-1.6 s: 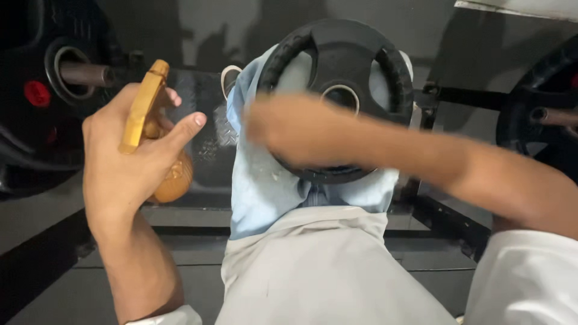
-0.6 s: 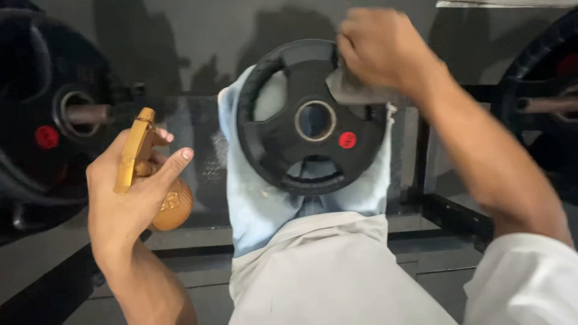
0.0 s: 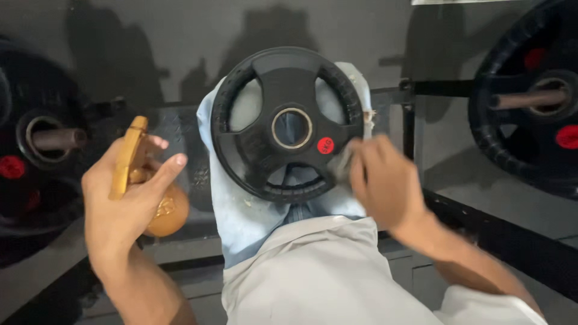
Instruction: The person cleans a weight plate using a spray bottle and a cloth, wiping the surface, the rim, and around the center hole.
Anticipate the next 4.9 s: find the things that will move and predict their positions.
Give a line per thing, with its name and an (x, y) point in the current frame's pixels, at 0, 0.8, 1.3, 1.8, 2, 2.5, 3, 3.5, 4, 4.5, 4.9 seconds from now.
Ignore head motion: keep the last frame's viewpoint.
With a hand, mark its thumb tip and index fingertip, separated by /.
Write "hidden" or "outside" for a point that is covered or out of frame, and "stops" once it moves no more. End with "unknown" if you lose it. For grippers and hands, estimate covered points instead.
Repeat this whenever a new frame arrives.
orange spray bottle: (148, 184) (152, 181) (160, 178) (155, 179) (152, 182) (148, 184) (125, 200) (131, 200) (130, 200) (135, 205) (137, 195)
grey and navy cloth: (343, 164) (337, 171) (323, 147) (337, 139) (347, 126) (338, 149) (292, 164) (257, 146) (381, 88) (400, 73) (404, 118)
left hand: (179, 156)/(163, 147) (183, 156)/(165, 148) (191, 157)/(174, 142) (189, 158)/(173, 143) (185, 160)/(169, 146) (184, 164)/(166, 149) (163, 175)/(143, 161) (163, 173)/(147, 164) (163, 175)/(145, 163) (164, 174)/(148, 163) (166, 169)/(152, 158)
right hand: (354, 157)/(353, 156) (330, 147)/(325, 143) (323, 149)/(325, 152) (325, 170)/(314, 135) (350, 138)/(343, 119) (306, 166)/(290, 163) (277, 124)/(257, 123) (266, 165)/(247, 144) (416, 55)/(347, 36) (508, 67)/(450, 22) (413, 131)/(437, 104)

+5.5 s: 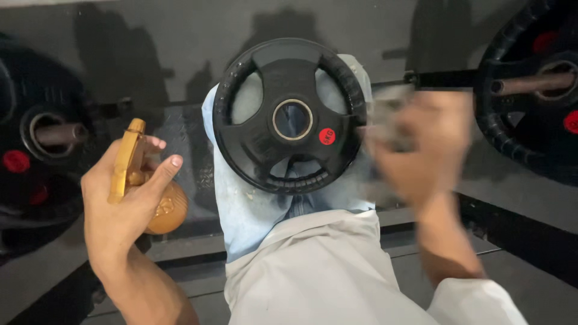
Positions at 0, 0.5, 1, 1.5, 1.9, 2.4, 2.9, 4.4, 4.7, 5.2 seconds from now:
orange spray bottle: (146, 183) (151, 182) (153, 178) (242, 213) (246, 207) (230, 199) (210, 193) (184, 190) (191, 190) (184, 201)
grey and navy cloth: (390, 122) (327, 145) (350, 120) (388, 147) (389, 147) (320, 145) (315, 147) (317, 170) (358, 107) (335, 55)
left hand: (177, 158)/(161, 148) (178, 157)/(164, 148) (182, 155)/(167, 143) (280, 211)/(261, 203) (280, 212)/(262, 192) (268, 201)/(250, 177) (254, 190)/(233, 172) (222, 184)/(205, 168) (230, 187)/(218, 169) (227, 193)/(213, 176)
right hand: (376, 133)/(395, 126) (333, 160)/(317, 161) (345, 124)/(338, 112) (373, 133)/(371, 124) (373, 139)/(375, 127) (338, 151)/(322, 146) (326, 164)/(309, 170) (338, 171)/(329, 170) (366, 110)/(358, 100) (335, 56)/(335, 50)

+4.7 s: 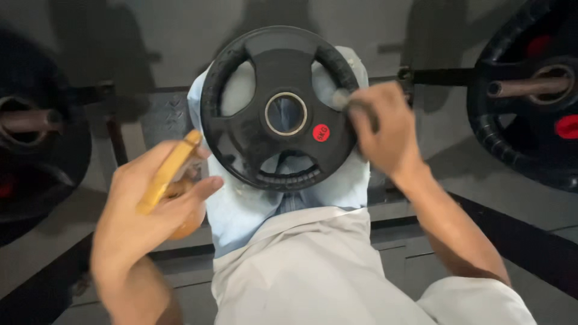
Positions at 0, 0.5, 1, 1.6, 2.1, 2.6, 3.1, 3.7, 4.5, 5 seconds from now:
black weight plate: (284, 111) (284, 111) (284, 111) (284, 111) (284, 111) (284, 111) (284, 111) (296, 114) (278, 97) (302, 27)
orange spray bottle: (176, 189) (169, 201) (166, 193) (159, 199) (190, 169) (175, 178) (154, 181) (156, 189) (140, 176) (150, 199)
grey and navy cloth: (354, 107) (333, 51) (318, 69) (398, 140) (280, 82) (296, 152) (265, 143) (331, 71) (332, 72) outside
left hand: (219, 186)/(206, 167) (216, 193)/(201, 174) (212, 188)/(196, 170) (204, 190)/(183, 184) (221, 163)/(201, 165) (211, 169)/(187, 176) (185, 167)/(181, 166) (175, 168)/(181, 160) (156, 153)/(162, 138) (166, 168)/(172, 158)
right hand: (362, 109)/(355, 99) (332, 52)/(333, 46) (319, 86)/(321, 78) (338, 110)/(339, 120) (262, 61)/(252, 51) (250, 119)/(259, 116) (233, 110)/(242, 114) (287, 23)/(311, 15) (344, 26)/(334, 45) outside

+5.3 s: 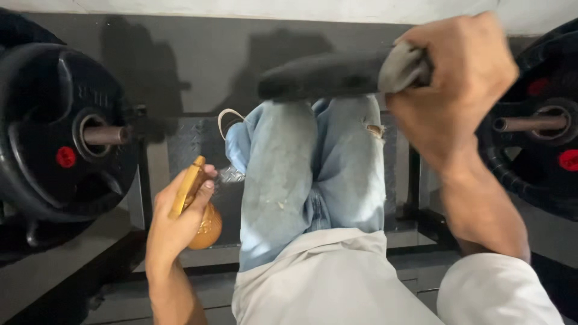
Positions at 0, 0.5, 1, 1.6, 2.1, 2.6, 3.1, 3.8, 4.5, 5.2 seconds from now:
black weight plate: (339, 77) (335, 136) (316, 150) stops
orange spray bottle: (194, 203) (199, 199) (194, 191) (237, 204) (231, 192) (241, 182) (229, 190) (249, 192) (241, 197) (266, 200)
grey and navy cloth: (404, 68) (365, 208) (352, 224) (403, 161) (402, 162) (401, 165) (446, 159) (433, 156) (429, 158) (426, 150)
left hand: (209, 185)/(214, 174) (215, 178)/(219, 167) (206, 168)/(211, 160) (272, 197)/(245, 207) (261, 178)/(238, 190) (262, 176)/(250, 172) (254, 175)/(241, 160) (268, 173)/(258, 185) (253, 187)/(258, 186) (270, 207)/(258, 212)
right hand: (419, 60)/(408, 53) (375, 185)/(376, 195) (340, 217)/(350, 212) (421, 130)/(422, 131) (421, 128)/(419, 132) (428, 129)/(417, 135) (443, 135)/(423, 121) (437, 134)/(411, 131) (428, 133)/(408, 132) (442, 141)/(434, 133)

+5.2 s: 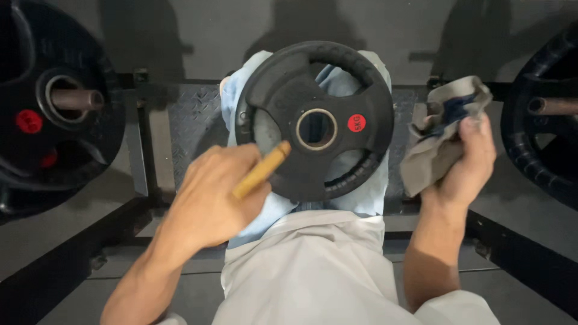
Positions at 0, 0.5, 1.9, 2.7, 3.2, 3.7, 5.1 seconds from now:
orange spray bottle: (253, 179) (252, 214) (252, 236) (221, 227) (111, 134) (129, 79) (135, 76)
grey and navy cloth: (443, 131) (444, 133) (438, 143) (364, 119) (272, 69) (287, 98) (272, 25)
left hand: (257, 186)/(243, 191) (254, 213)/(251, 210) (272, 235)/(249, 235) (250, 206)/(250, 187) (94, 108)/(101, 72) (132, 40)/(121, 49) (130, 34)/(109, 54)
right hand: (463, 121)/(455, 112) (465, 121)/(456, 114) (458, 131)/(451, 124) (381, 99)/(384, 83) (286, 85)/(276, 70) (251, 107)/(232, 112) outside

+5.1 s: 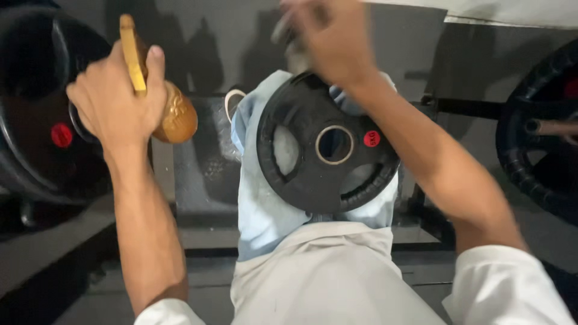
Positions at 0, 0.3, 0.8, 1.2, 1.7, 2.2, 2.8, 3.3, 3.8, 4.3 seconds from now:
grey and navy cloth: (296, 45) (399, 72) (304, 101) (300, 105) (313, 148) (296, 117) (312, 117) (326, 117) (295, 119) (302, 150)
right hand: (287, 4)/(291, 22) (461, 11)/(386, 13) (311, 104)/(302, 108) (308, 110)/(309, 114) (306, 121)/(305, 131) (298, 113)/(300, 118) (297, 110)/(312, 122) (311, 95)/(304, 92) (294, 98)/(298, 105) (267, 102)/(263, 101)

